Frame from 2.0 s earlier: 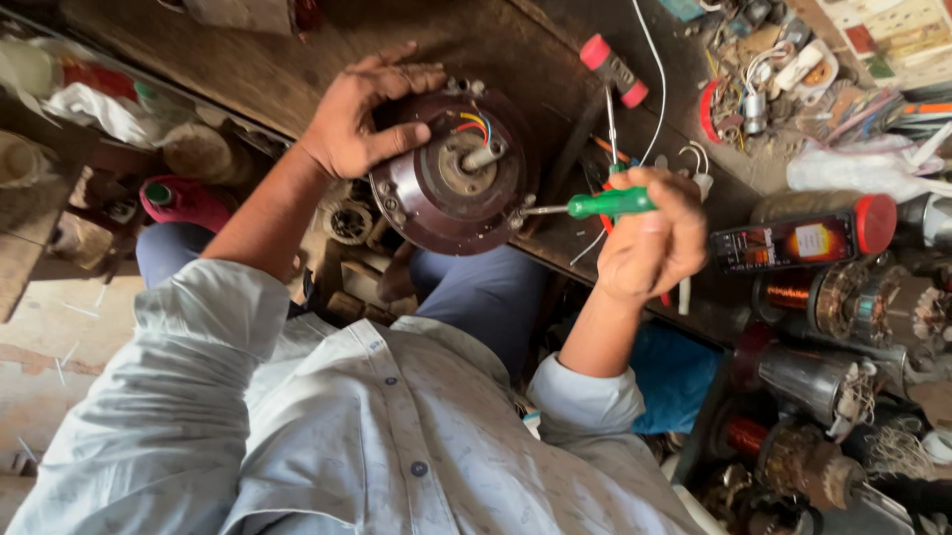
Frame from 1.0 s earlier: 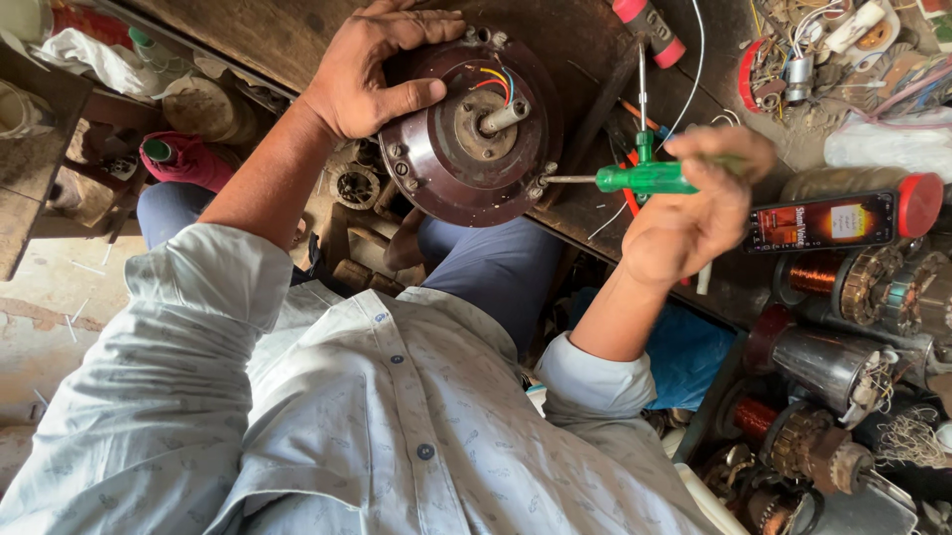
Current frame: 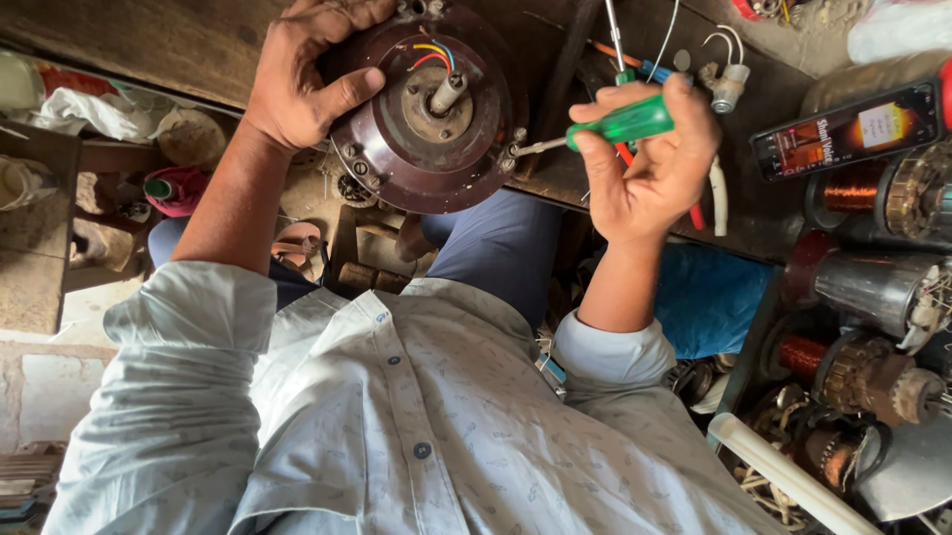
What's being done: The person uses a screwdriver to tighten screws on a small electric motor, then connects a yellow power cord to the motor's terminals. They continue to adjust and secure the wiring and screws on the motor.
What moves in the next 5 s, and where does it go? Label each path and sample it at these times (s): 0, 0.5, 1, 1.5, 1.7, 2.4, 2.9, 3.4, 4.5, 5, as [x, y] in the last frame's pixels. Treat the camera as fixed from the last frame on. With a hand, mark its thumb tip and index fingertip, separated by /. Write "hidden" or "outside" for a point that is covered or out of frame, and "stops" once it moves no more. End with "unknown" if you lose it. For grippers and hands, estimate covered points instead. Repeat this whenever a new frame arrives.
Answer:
green-handled screwdriver: [595, 131] [599, 144] [598, 141] [598, 138] [595, 131] [553, 163] [556, 159] [561, 164] hidden hidden
left hand: [375, 86]/[363, 46] [378, 88]/[379, 19] [377, 89]/[381, 13] [378, 88]/[383, 12] [378, 88]/[381, 12] [381, 80]/[361, 57] [378, 82]/[368, 48] [379, 86]/[383, 44] [388, 86]/[382, 39] [405, 76]/outside
right hand: [581, 133]/[681, 78] [620, 155]/[654, 106] [644, 150]/[659, 111] [656, 149]/[670, 105] [638, 135]/[681, 91] [531, 159]/[526, 149] [520, 162]/[526, 150] [523, 164]/[531, 153] unknown

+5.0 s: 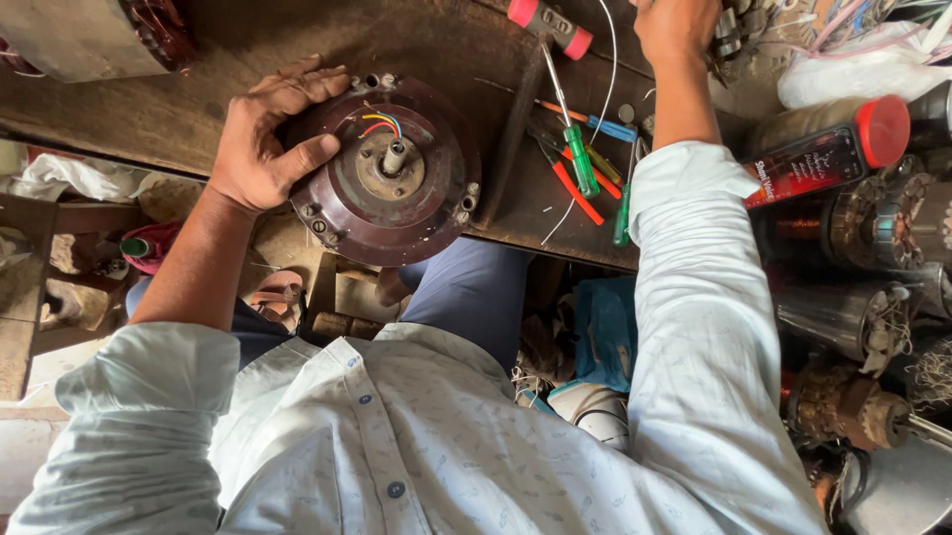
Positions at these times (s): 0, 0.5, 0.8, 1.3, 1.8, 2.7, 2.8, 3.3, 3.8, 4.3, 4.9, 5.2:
green-handled screwdriver: hidden [752, 79] [627, 214] [521, 214] [506, 251] [497, 217] [510, 233] [504, 218] [504, 216] [495, 225] [504, 218] [512, 215]
left hand: [350, 146]/[353, 76] [304, 195]/[285, 130] [307, 141]/[296, 75] [319, 146]/[311, 94] [314, 140]/[306, 117] [300, 134]/[299, 94] [301, 133]/[301, 95] [300, 134]/[296, 86] [294, 159]/[299, 84] [290, 145]/[301, 81] [295, 152]/[301, 85] [298, 154]/[301, 85]

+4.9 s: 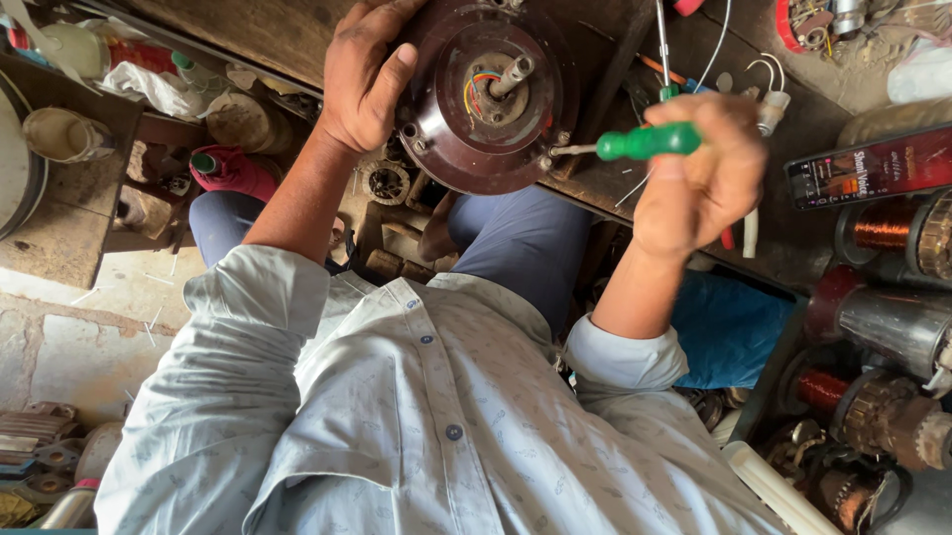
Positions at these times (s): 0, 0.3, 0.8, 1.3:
green-handled screwdriver: [625, 144] [631, 143] [688, 173] [654, 128]
right hand: [671, 151]/[703, 109] [683, 155]/[711, 111] [681, 179]/[729, 186] [575, 151]/[587, 140]

